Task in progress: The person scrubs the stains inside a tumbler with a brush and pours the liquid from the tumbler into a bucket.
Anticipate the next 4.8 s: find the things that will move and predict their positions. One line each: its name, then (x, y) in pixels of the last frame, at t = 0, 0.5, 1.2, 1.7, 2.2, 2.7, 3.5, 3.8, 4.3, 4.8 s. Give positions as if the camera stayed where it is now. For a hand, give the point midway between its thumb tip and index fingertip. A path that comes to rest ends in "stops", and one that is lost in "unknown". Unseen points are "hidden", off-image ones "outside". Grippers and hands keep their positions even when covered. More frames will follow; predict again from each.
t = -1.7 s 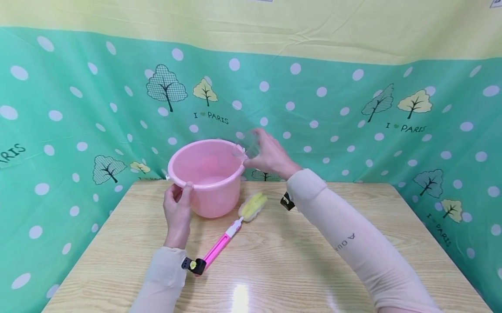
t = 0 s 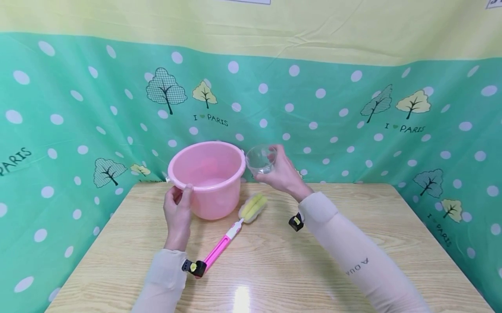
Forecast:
clear glass tumbler: (260, 161) (266, 165) (274, 169) (277, 173) (280, 179) (284, 183) (282, 190) (282, 194) stops
right hand: (259, 162) (264, 167) (273, 170) (276, 173) (281, 176) (282, 181) (282, 189) stops

